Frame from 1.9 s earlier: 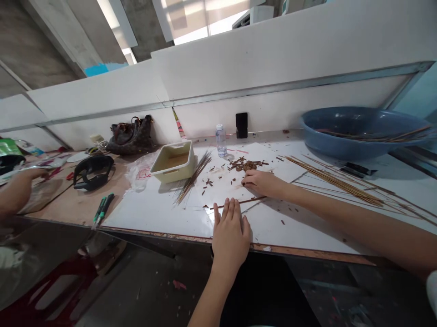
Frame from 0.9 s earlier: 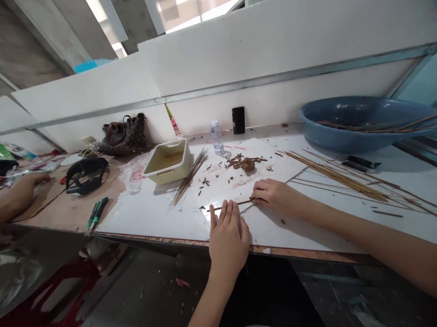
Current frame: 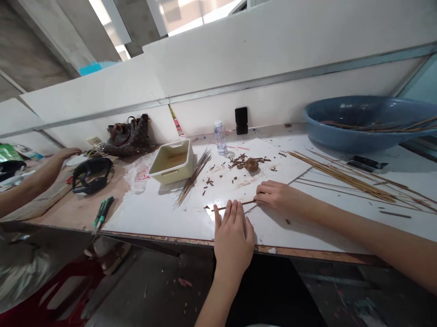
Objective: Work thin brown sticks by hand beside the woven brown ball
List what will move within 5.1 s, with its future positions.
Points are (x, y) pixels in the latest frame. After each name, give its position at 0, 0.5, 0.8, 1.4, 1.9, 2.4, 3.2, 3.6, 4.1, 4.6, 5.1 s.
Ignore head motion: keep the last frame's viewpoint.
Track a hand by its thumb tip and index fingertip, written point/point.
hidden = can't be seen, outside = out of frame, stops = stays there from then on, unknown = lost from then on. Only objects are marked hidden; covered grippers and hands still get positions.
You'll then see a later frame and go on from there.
thin brown stick: (240, 203) (241, 204) (245, 199) (244, 185) stops
left hand: (246, 219)/(245, 202) (243, 219)/(243, 201) (245, 212)/(250, 199) (255, 189)/(257, 187) (256, 187)/(260, 186) (255, 186)/(259, 187) (257, 191)/(261, 188) (255, 189)/(258, 191) (254, 190)/(258, 188) (253, 189)/(255, 189) (252, 191)/(254, 189)
right hand: (259, 201)/(255, 205) (256, 202)/(257, 204) (258, 197)/(257, 199) (261, 188)/(256, 188) (261, 186)/(257, 185) (261, 188)/(256, 187) (266, 195)/(253, 189) (259, 191)/(254, 184) (263, 192)/(255, 191) (261, 191)/(255, 190) (260, 189)/(253, 183)

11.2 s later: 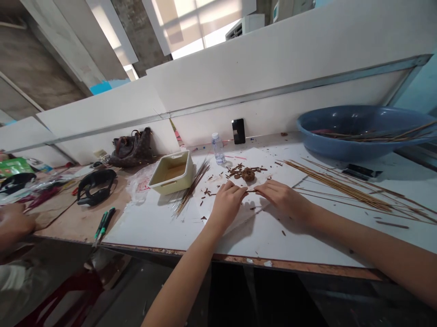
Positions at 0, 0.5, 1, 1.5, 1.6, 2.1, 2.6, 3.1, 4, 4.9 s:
left hand: (249, 195)/(249, 191) (250, 196)/(250, 196) (248, 196)/(249, 197) (250, 196)/(250, 198) (249, 196)/(250, 198) (246, 197)/(248, 199) (248, 197)/(250, 199) (249, 197)/(250, 199) (248, 196)/(249, 201) (249, 196)/(247, 202)
right hand: (262, 197)/(250, 194) (262, 197)/(252, 196) (259, 197)/(252, 193) (261, 197)/(252, 197) (262, 197)/(253, 198) (256, 200)/(250, 193) (257, 198)/(253, 198) (259, 198)/(258, 201) (260, 199)/(255, 199) (258, 198)/(254, 193)

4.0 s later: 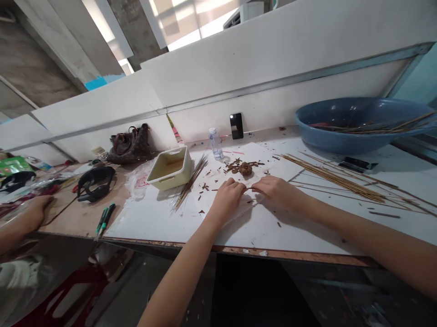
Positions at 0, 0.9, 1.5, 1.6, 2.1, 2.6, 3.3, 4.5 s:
thin brown stick: (240, 189) (240, 189) (237, 188) (230, 186) (223, 180) stops
left hand: (245, 190)/(245, 195) (246, 190)/(244, 196) (241, 187)/(241, 192) (236, 183)/(236, 188) (224, 180)/(227, 183) (222, 176)/(225, 177) stops
right hand: (256, 193)/(251, 193) (254, 192)/(250, 187) (253, 192)/(244, 181) (252, 193)/(245, 185) (247, 187)/(246, 187) (246, 181)/(236, 176) (244, 182)/(237, 173) (250, 181)/(237, 175)

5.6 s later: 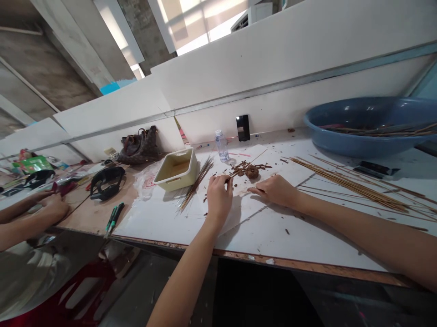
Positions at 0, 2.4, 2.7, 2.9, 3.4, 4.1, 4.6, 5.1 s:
thin brown stick: (228, 179) hidden hidden hidden hidden (219, 191) stops
left hand: (231, 179)/(233, 181) (222, 140)/(230, 148) (217, 139)/(226, 149) (218, 136)/(227, 133) (258, 180)/(255, 179) (261, 190)/(254, 191) (255, 178)/(254, 190) (255, 183)/(245, 190)
right hand: (250, 189)/(261, 194) (231, 154)/(236, 145) (231, 160)/(234, 150) (223, 156)/(223, 151) (250, 179)/(252, 162) (255, 191)/(252, 178) (253, 189)/(251, 178) (256, 182)/(256, 185)

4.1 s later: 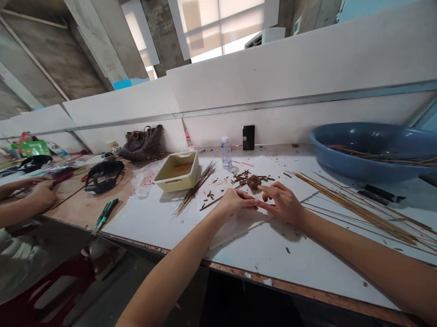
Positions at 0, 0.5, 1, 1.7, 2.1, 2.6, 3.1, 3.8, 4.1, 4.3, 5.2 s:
thin brown stick: (220, 198) (220, 198) (220, 198) (220, 198) (227, 193) (226, 192) (223, 187) (225, 187) (225, 187) (224, 188) (225, 219)
left hand: (265, 203)/(257, 203) (260, 189)/(257, 202) (259, 194)/(247, 200) (257, 198)/(247, 201) (231, 191)/(230, 192) (229, 190)/(229, 194) (224, 185)/(226, 188) (225, 186)/(227, 188) (224, 185)/(227, 188) (224, 185)/(227, 189) (239, 213)/(238, 211)
right hand: (258, 202)/(257, 188) (256, 200)/(255, 188) (259, 193)/(259, 196) (263, 185)/(267, 199) (263, 183)/(259, 183) (266, 179)/(269, 194) (264, 183)/(260, 184) (263, 182)/(262, 189) (267, 182)/(263, 169) (267, 186)/(266, 163) (252, 221)/(247, 199)

